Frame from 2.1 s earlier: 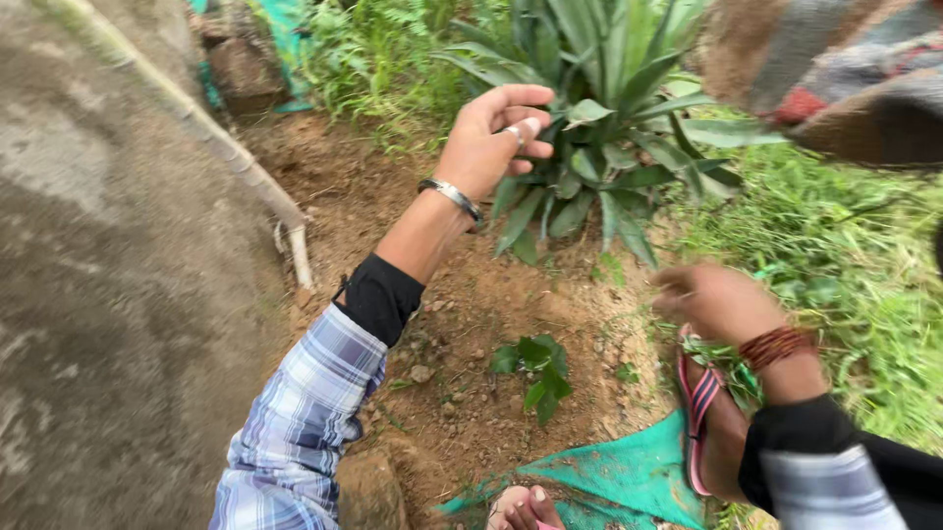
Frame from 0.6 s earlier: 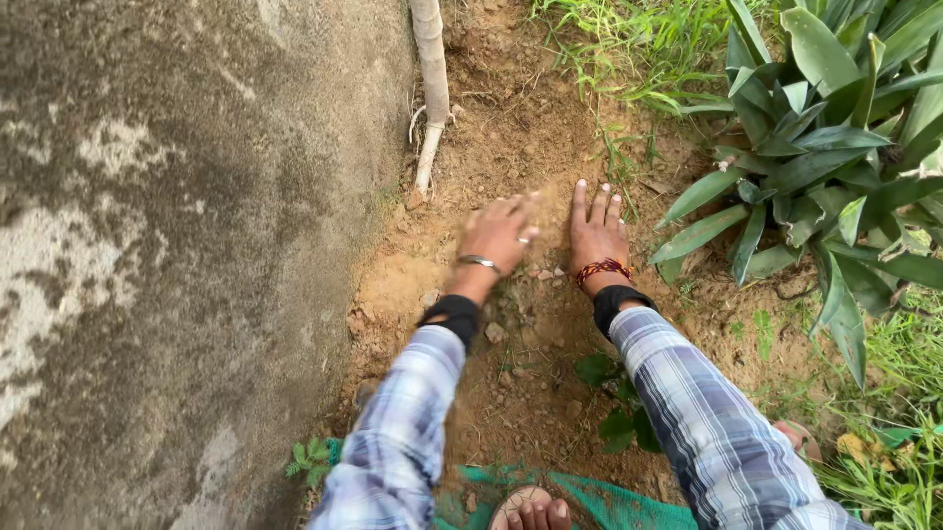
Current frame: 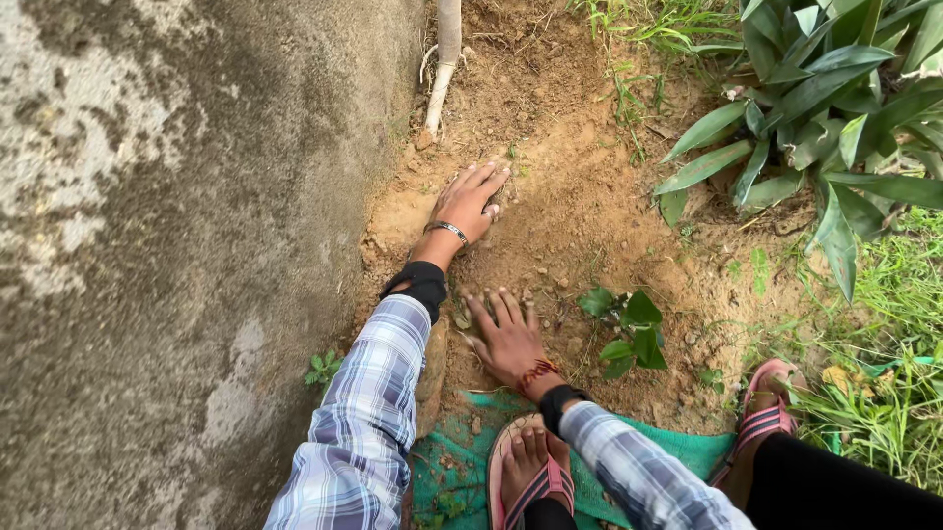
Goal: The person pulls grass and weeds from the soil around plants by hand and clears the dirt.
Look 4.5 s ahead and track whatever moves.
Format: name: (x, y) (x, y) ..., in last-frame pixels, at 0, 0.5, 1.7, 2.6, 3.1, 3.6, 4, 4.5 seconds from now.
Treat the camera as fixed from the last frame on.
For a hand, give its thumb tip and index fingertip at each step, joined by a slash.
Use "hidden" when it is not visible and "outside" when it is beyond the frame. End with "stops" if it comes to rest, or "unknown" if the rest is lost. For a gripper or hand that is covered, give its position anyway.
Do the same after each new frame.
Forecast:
pale green leaf: (460, 314) (460, 314) (460, 314) (528, 201) hidden hidden hidden hidden
left hand: (496, 209)/(506, 170) (487, 219)/(501, 179) (488, 221)/(505, 181) (487, 235)/(498, 187) (503, 217)/(510, 176) (517, 185)/(498, 156) (520, 182)/(499, 158) (539, 175)/(520, 140)
right hand: (472, 339)/(478, 294) (488, 363)/(495, 329) (563, 333)/(563, 293) (525, 238)/(536, 239) (793, 315)/(839, 288) (618, 218)/(642, 183) (543, 182)/(577, 136) (587, 180)/(615, 144)

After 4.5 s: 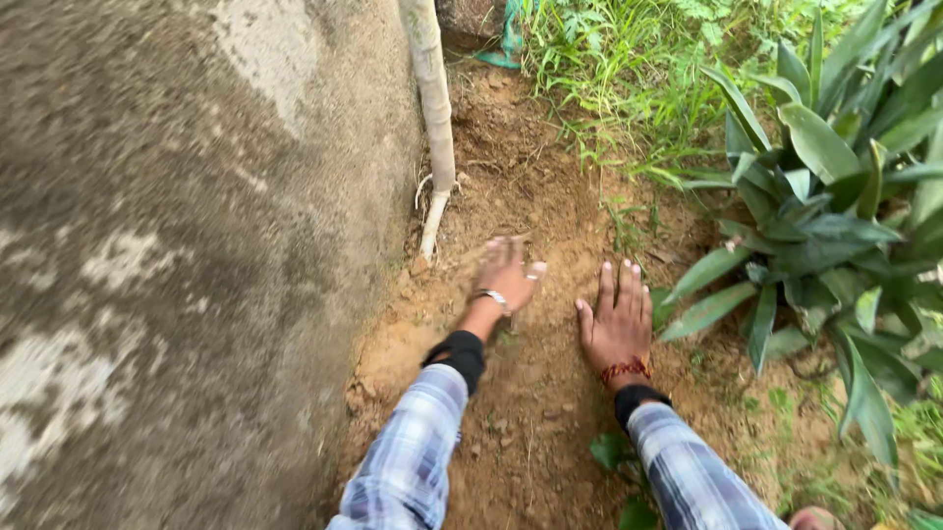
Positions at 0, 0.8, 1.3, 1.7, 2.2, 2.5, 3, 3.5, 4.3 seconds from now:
left hand: (531, 276)/(511, 237) (501, 140)/(472, 141) (606, 162)/(580, 151) (537, 187)/(540, 186) (555, 201)/(546, 174) (568, 190)/(556, 194) (563, 222)/(544, 238) (602, 226)/(576, 216) (613, 144)/(573, 107)

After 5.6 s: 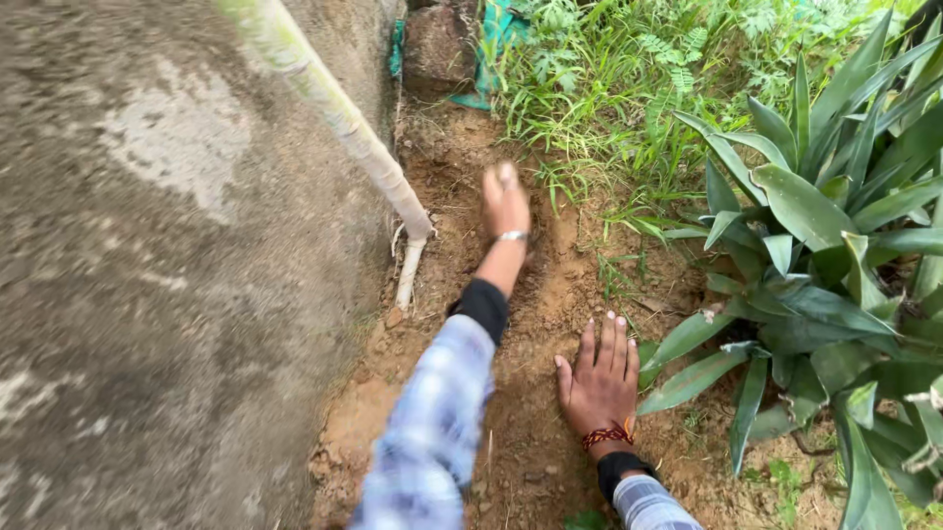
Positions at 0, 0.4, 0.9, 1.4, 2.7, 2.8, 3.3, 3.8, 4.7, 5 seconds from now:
thin green grass sprig: (449, 405) (449, 405) (449, 405) (449, 405) (449, 405) (449, 405) (449, 405) (420, 350) (405, 298) (432, 307)
left hand: (510, 175)/(513, 177) (592, 204)/(558, 158) (549, 298)/(528, 267) (524, 235)/(502, 188) (482, 342)/(449, 298) (455, 316)/(446, 335) (423, 383)/(438, 346) (433, 353)/(432, 351) (414, 314)/(420, 313) (433, 315)/(442, 313)
right hand: (562, 356)/(594, 321) (560, 346)/(592, 309) (563, 358)/(594, 325) (562, 355)/(596, 323) (556, 364)/(588, 327) (555, 365)/(587, 330) (460, 478)/(446, 426) (572, 437)/(551, 398) (602, 409)/(573, 379) (651, 417)/(615, 379)

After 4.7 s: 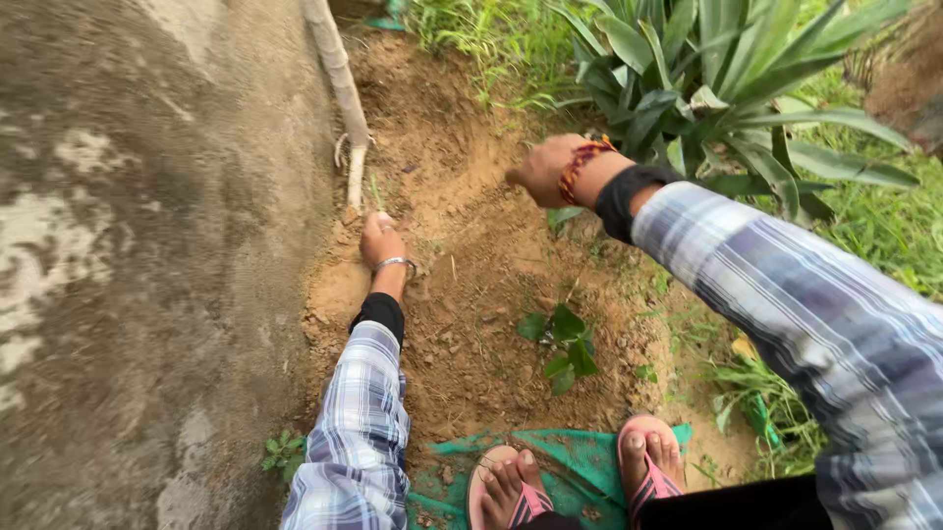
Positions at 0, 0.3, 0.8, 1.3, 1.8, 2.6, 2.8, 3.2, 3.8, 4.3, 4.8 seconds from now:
thin green grass sprig: (374, 193) (398, 177) (411, 55) outside outside hidden hidden hidden hidden hidden (425, 86)
left hand: (385, 223)/(390, 224) (401, 206)/(408, 205) (377, 62)/(373, 54) outside outside (423, 41)/(423, 46) (423, 32)/(424, 45) outside (410, 74)/(404, 70) (421, 109)/(411, 104) (428, 123)/(410, 109)
right hand: (537, 184)/(514, 180) (566, 162)/(539, 157) (507, 107)/(486, 93) (479, 92)/(470, 83) (458, 98)/(458, 89) (560, 8)/(548, 1) (537, 4)/(531, 4) outside outside (435, 61)/(433, 64) (429, 27)/(407, 12)

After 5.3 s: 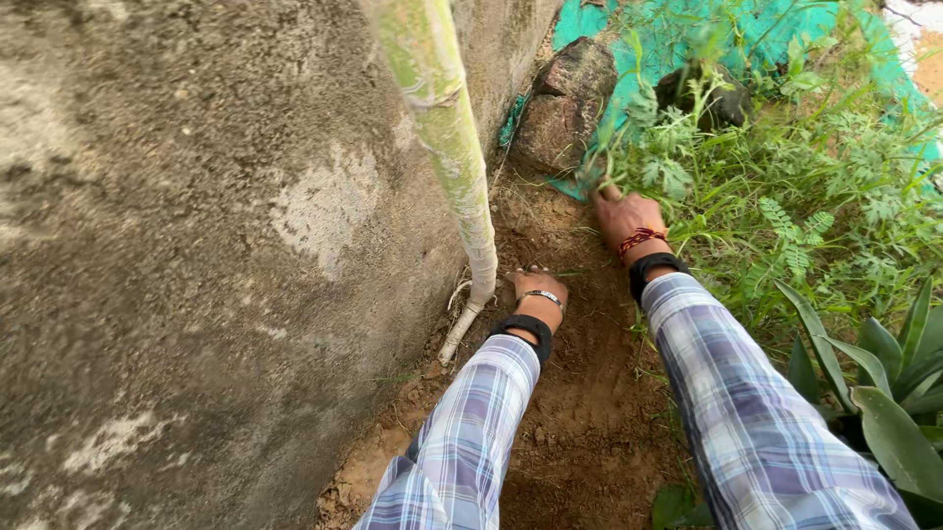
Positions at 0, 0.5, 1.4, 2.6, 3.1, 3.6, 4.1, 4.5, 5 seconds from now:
thin green grass sprig: hidden hidden (564, 295) (542, 268) (525, 281) (510, 294) stops
leafy weed with pale root: hidden hidden hidden (644, 212) (578, 278) (549, 289) stops
left hand: (551, 314)/(548, 289) (547, 315)/(542, 294) (535, 326)/(538, 299) (570, 318)/(558, 279) (572, 301)/(570, 283) (547, 399)/(528, 331) (541, 412)/(523, 339) stops
right hand: (621, 208)/(590, 187) (639, 192)/(622, 145) (643, 225)/(647, 229) (650, 271)/(658, 265) (582, 299)/(595, 289) (588, 227)/(579, 198) (604, 201)/(620, 190) (609, 203)/(618, 207) (611, 209)/(624, 208)

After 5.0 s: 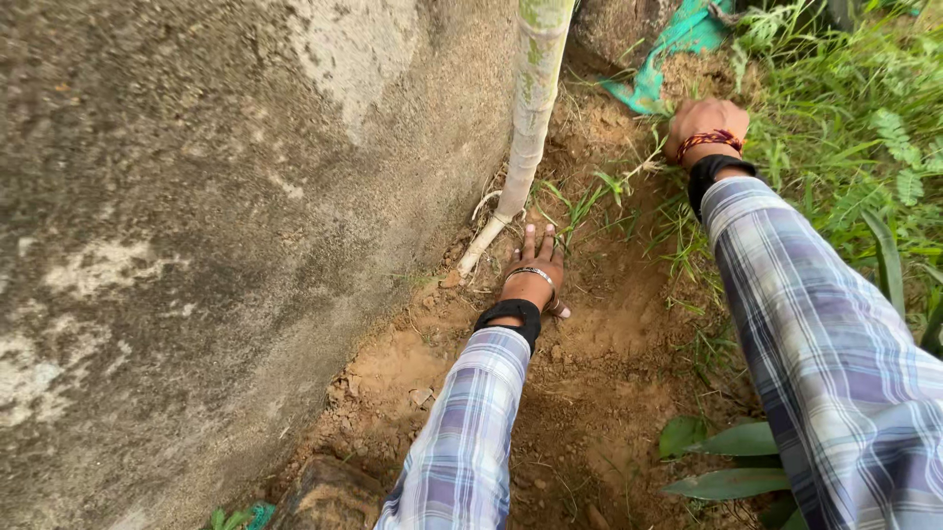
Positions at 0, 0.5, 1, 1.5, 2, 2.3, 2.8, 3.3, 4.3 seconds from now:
bunch of grass and weeds: (679, 155) (642, 168) (662, 186) (629, 174) (608, 179) (611, 195) (627, 237) (638, 210) (582, 273)
left hand: (560, 320)/(559, 245) (558, 312)/(561, 235) (560, 313)/(559, 234) (566, 266)/(565, 241) (561, 239)/(567, 195) (569, 244)/(570, 229) (602, 221)/(617, 221) (600, 212)/(611, 218) (535, 276)/(525, 238)
right hand: (680, 116)/(694, 118) (650, 129)/(657, 135) (644, 132)/(683, 125) (665, 160)/(671, 164) (625, 220)/(626, 142) (636, 193)/(640, 197) (643, 244)/(650, 243) (611, 270)/(619, 256) (598, 173)/(601, 154)

